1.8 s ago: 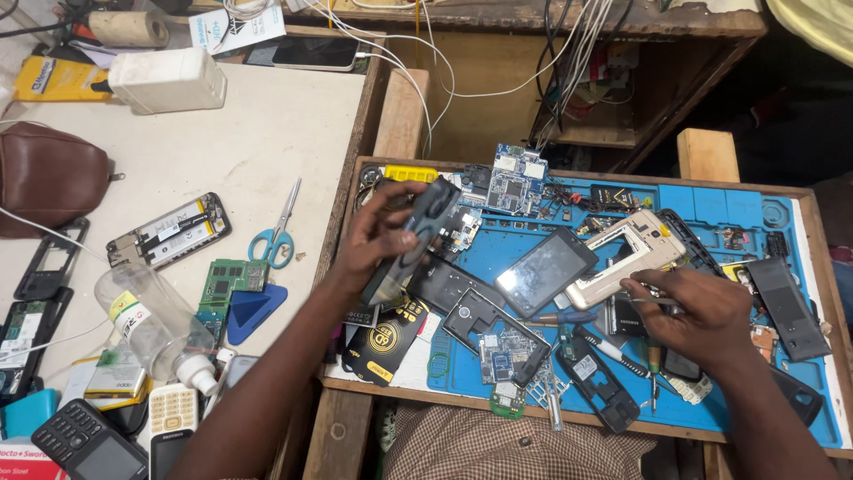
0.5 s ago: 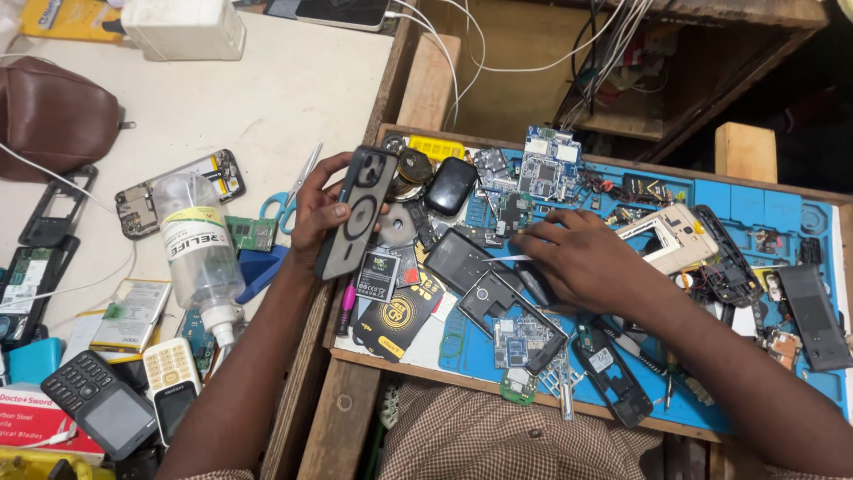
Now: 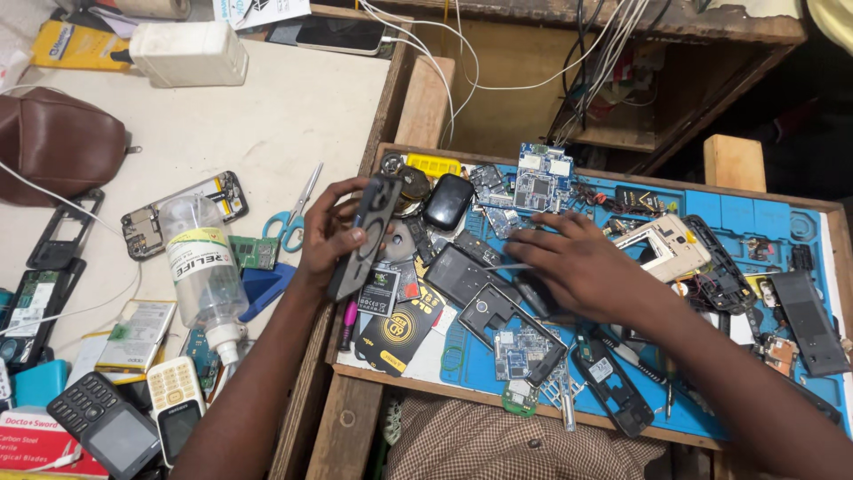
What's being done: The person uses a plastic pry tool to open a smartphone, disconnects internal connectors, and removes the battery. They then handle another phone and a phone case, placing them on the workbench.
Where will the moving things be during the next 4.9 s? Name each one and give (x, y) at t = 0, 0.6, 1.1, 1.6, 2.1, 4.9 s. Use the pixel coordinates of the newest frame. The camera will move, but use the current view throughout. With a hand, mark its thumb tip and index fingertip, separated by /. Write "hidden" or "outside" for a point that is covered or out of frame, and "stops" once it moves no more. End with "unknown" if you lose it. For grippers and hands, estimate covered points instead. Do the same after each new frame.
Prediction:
smartphone in dark case with magnetic ring: (365, 239) (455, 292) (445, 288) (450, 294) (449, 287) (445, 290)
black rounded phone back cover: (813, 400) (813, 400) (813, 383) (813, 402) (704, 333) (636, 311)
thin metal pry tool: (509, 267) (791, 347) outside (846, 380) (749, 355) hidden
black touchscreen phone: (537, 291) (575, 270) stops
left hand: (363, 236)/(366, 183) (464, 325)/(480, 254) (450, 324)/(466, 260) (455, 336)/(468, 273) (457, 325)/(470, 259) (453, 336)/(457, 271)
right hand: (537, 271)/(507, 247) (775, 355)/(778, 335) (811, 389)/(840, 353) (725, 328)/(748, 296) (709, 361)/(714, 339) (672, 342)/(699, 345)

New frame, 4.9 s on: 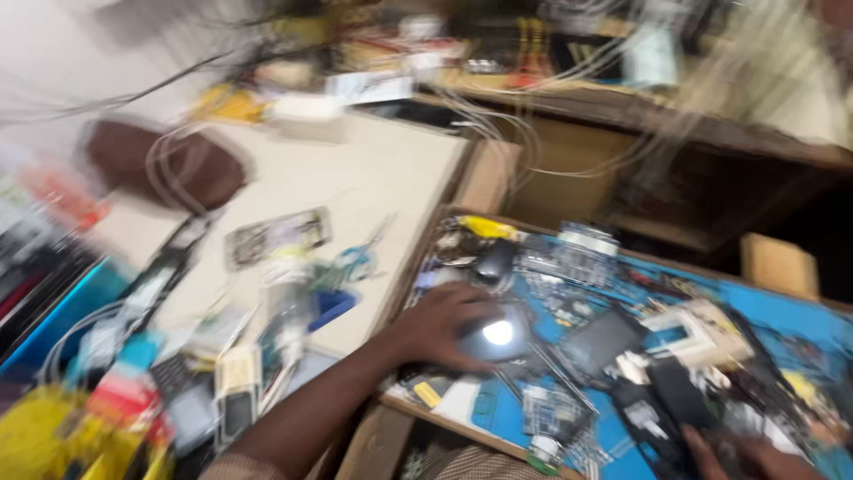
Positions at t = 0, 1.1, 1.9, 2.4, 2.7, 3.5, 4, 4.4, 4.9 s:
black keypad phone front housing: (758, 454) (758, 454) (761, 426) (799, 446) (783, 411) (603, 315) (605, 332) (611, 339) (619, 353)
left hand: (490, 377)/(502, 318) (503, 369)/(517, 311) (509, 371)/(516, 314) (508, 374)/(517, 314) (556, 396)/(566, 345) (600, 342)/(609, 337) (609, 360)/(610, 351) (610, 369)/(603, 369) (612, 376)/(615, 368)
right hand: (718, 433)/(749, 442) (793, 406)/(815, 386) (748, 440)/(821, 469) (821, 463)/(847, 468) (814, 419)/(805, 407) (700, 413)/(680, 355) (691, 408)/(676, 354) (689, 418)/(675, 358) (690, 448)/(673, 372)

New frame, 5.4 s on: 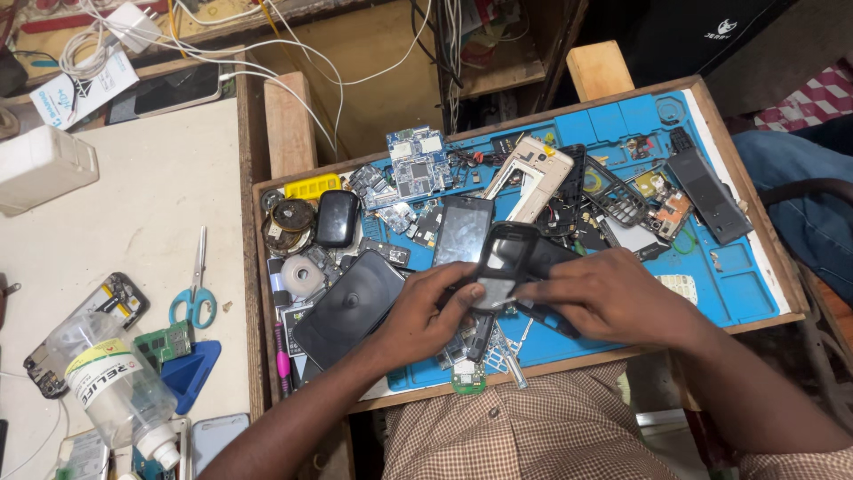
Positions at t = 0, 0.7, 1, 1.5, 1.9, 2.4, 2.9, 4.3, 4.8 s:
black keypad phone front housing: (501, 267) (479, 255) (492, 263) (504, 281) (506, 282) (493, 259) (490, 253) (493, 247) (503, 259)
thin metal pry tool: hidden hidden hidden (513, 296) (520, 296) (520, 273) (517, 267) (512, 268) hidden
left hand: (477, 289)/(485, 276) (475, 287)/(478, 278) (477, 292)/(484, 281) (484, 306)/(487, 289) (486, 305)/(489, 288) (472, 278)/(486, 268) (464, 266)/(486, 261) (478, 280)/(488, 268) (477, 282)/(493, 276)
right hand: (561, 299)/(523, 286) (559, 284)/(519, 258) (563, 303)/(523, 272) (561, 300)/(531, 287) (563, 297)/(533, 287) (540, 279)/(520, 273) (536, 273)/(518, 265) (526, 278)/(519, 265) (533, 289)/(520, 282)

